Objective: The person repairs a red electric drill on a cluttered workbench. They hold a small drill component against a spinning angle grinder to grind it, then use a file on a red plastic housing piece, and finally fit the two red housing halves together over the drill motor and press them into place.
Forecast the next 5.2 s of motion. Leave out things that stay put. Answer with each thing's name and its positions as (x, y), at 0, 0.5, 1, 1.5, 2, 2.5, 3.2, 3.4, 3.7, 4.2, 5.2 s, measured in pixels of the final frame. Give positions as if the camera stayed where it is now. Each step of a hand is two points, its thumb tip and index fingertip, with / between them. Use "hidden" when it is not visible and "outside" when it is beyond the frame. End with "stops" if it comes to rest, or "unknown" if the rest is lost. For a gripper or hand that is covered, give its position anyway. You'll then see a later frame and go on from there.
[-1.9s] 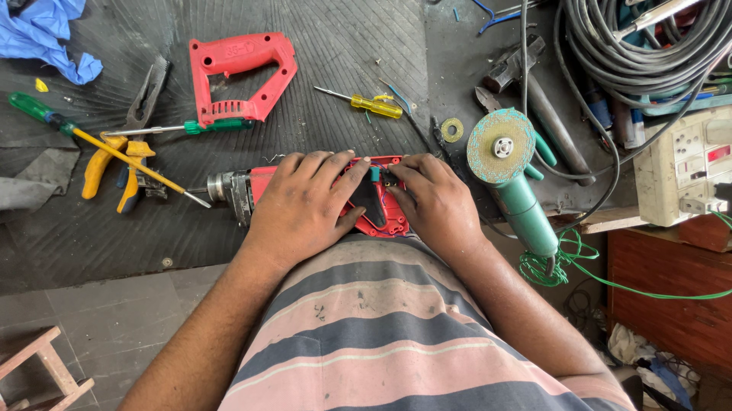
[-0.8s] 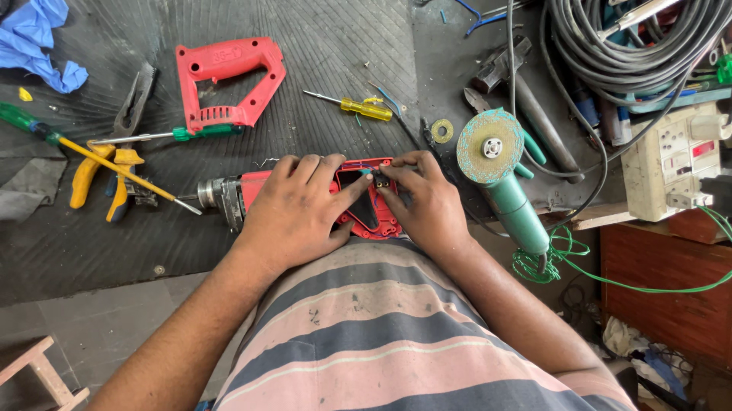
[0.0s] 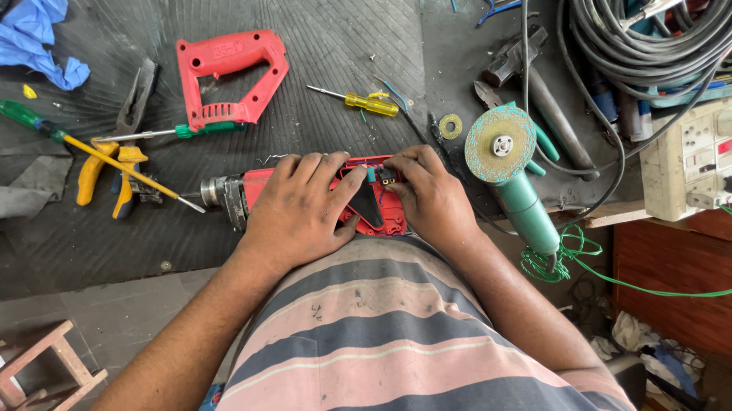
red electric drill body: (286, 196) (286, 196) (283, 194) (287, 195) (285, 197) (299, 192) (290, 186) (292, 186) (289, 192) (295, 192) (292, 214)
red plastic handle housing half: (230, 75) (230, 75) (230, 75) (230, 75) (230, 75) (230, 66) (371, 187) (368, 189) (362, 192) (365, 191) (374, 207)
left hand: (353, 225)/(358, 167) (355, 226)/(374, 176) (351, 225)/(378, 179) (351, 227)/(375, 182) (356, 230)/(375, 179) (259, 100)/(236, 62) (343, 220)/(356, 199) (342, 221)/(356, 201) (353, 225)/(348, 161) (349, 220)/(335, 149) (362, 206)/(359, 182)
right hand: (396, 188)/(389, 163) (392, 188)/(390, 164) (389, 188)/(389, 162) (390, 178)/(400, 144) (383, 171)/(383, 154) (405, 196)/(405, 177) (393, 242)/(389, 146) (396, 238)/(391, 143) (389, 239)/(385, 147) (390, 175)/(391, 147) (372, 231)/(348, 214)

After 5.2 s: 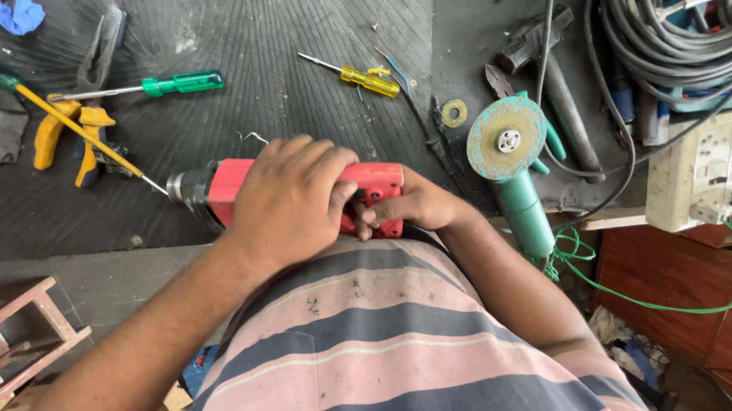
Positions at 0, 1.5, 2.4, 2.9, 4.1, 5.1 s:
red electric drill body: (274, 194) (269, 179) (286, 187) (286, 187) (282, 140) (173, 100)
red plastic handle housing half: (364, 194) (363, 175) (319, 175) (203, 163) (389, 233) (427, 174)
left hand: (351, 191)/(350, 165) (362, 161)/(355, 133) (303, 146)/(290, 123) (249, 108)/(275, 38) (368, 207)/(382, 171) (418, 200)/(411, 170)
right hand: (360, 218)/(336, 198) (359, 176)/(371, 140) (415, 134)/(398, 136) (371, 116)/(401, 125) (424, 257)/(445, 210) (463, 208)/(500, 153)

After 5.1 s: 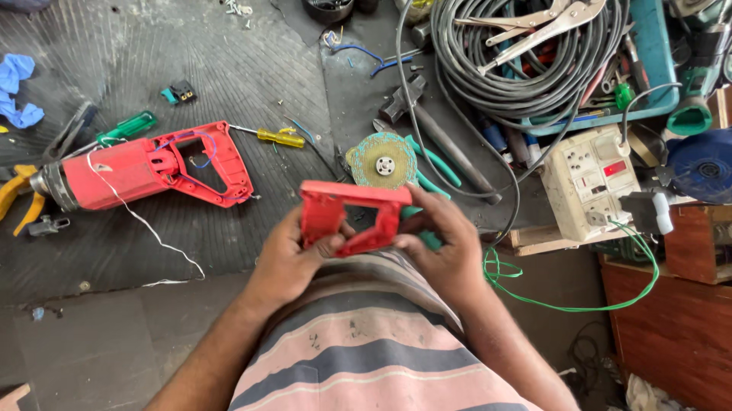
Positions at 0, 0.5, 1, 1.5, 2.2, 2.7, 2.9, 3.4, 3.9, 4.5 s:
red plastic handle housing half: (352, 213) (298, 187) (277, 143) (286, 138) (284, 162) (282, 164) (279, 166) (276, 169) (274, 181) (283, 177)
green angle grinder: (406, 200) (405, 199) (413, 210) (459, 239) (440, 211) (410, 193) (410, 194) (407, 194) stops
left hand: (342, 234)/(339, 212) (255, 188)/(304, 183) (275, 214)/(247, 196) (277, 155)/(239, 85) (280, 187)/(263, 168) (279, 191)/(262, 173) (279, 194)/(268, 178) (276, 196)/(264, 179) (259, 206)/(260, 193) (278, 209)/(281, 189)
right hand: (390, 241)/(409, 188) (395, 220)/(425, 187) (406, 231)/(434, 199) (452, 272)/(427, 229) (422, 229)/(436, 207) (399, 214)/(431, 185) (397, 213)/(430, 182) (400, 217)/(432, 180) (388, 219)/(416, 182) (573, 210)/(598, 196)

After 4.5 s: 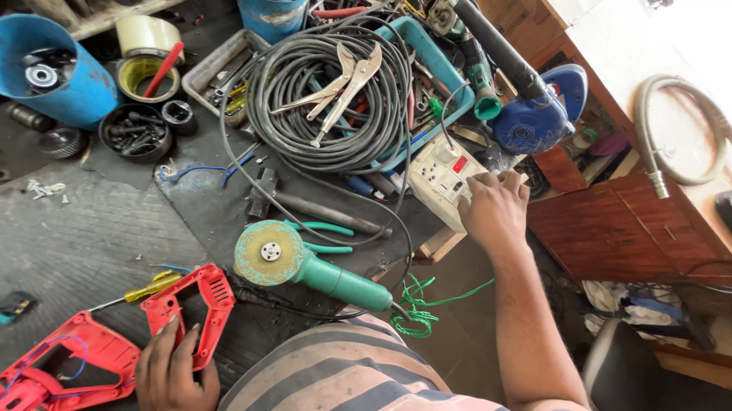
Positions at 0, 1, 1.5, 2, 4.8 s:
red plastic handle housing half: (190, 311) (195, 311) (187, 312) (183, 310) (210, 359)
left hand: (201, 343)/(194, 323) (207, 350)/(198, 328) (201, 350)/(194, 331) (198, 348)/(189, 330) (189, 363)/(201, 324)
right hand: (459, 201)/(470, 180) (503, 159)/(508, 152) (471, 178)/(478, 165) (459, 209)/(477, 205) unknown

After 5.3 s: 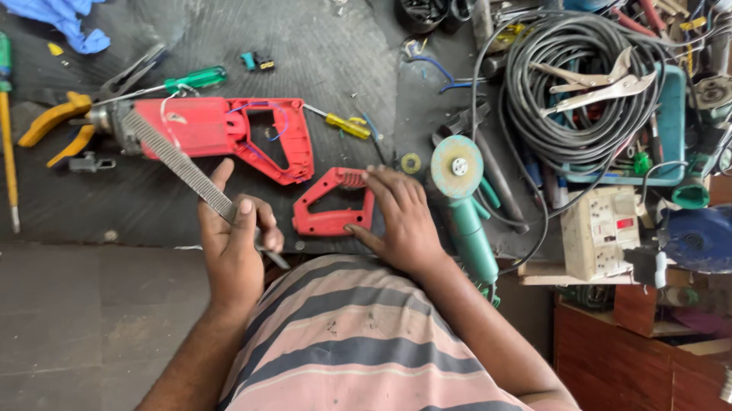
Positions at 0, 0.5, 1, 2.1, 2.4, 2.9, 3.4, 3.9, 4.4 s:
red plastic handle housing half: (336, 205) (346, 201) (341, 203) (325, 206) (320, 220) stops
flat metal file: (200, 185) (284, 237) (314, 240) (344, 247) (350, 258) (347, 258) (353, 231) (341, 270) (355, 219)
left hand: (254, 204)/(244, 168) (259, 271)/(268, 234) (279, 289)/(298, 243) (338, 275)/(340, 234) (344, 282)/(343, 279) (341, 281)/(343, 266) (354, 265)/(349, 253) (352, 271)/(347, 259) (355, 268)/(349, 266)
right hand: (351, 231)/(364, 183) (364, 240)/(389, 166) (358, 190)/(374, 173) (322, 189)/(340, 173) (312, 213)/(330, 192) (303, 208)/(331, 200) stops

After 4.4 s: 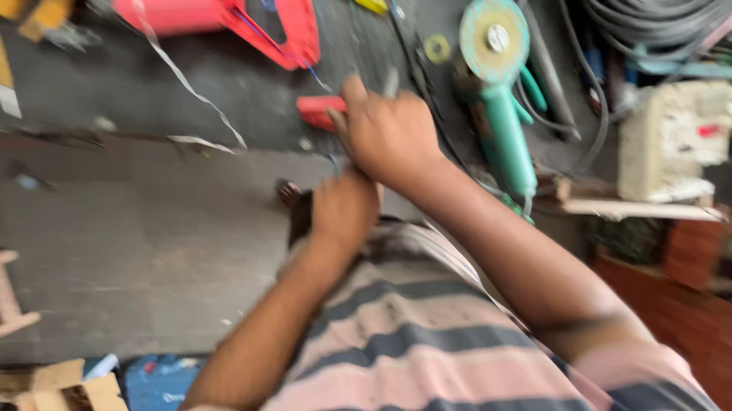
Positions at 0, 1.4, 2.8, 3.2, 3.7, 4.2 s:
flat metal file: (373, 131) (355, 199) (388, 108) (368, 163) (350, 198) (349, 203)
left hand: (373, 185)/(366, 183) (355, 210)/(356, 198) (365, 198)/(362, 200) (352, 215)/(353, 219) (343, 212)/(347, 198) (355, 207)/(355, 175)
right hand: (311, 108)/(345, 99) (311, 107)/(344, 101) (324, 116)/(353, 106) (316, 116)/(346, 109) (320, 127)/(348, 121) (321, 125)/(351, 121)

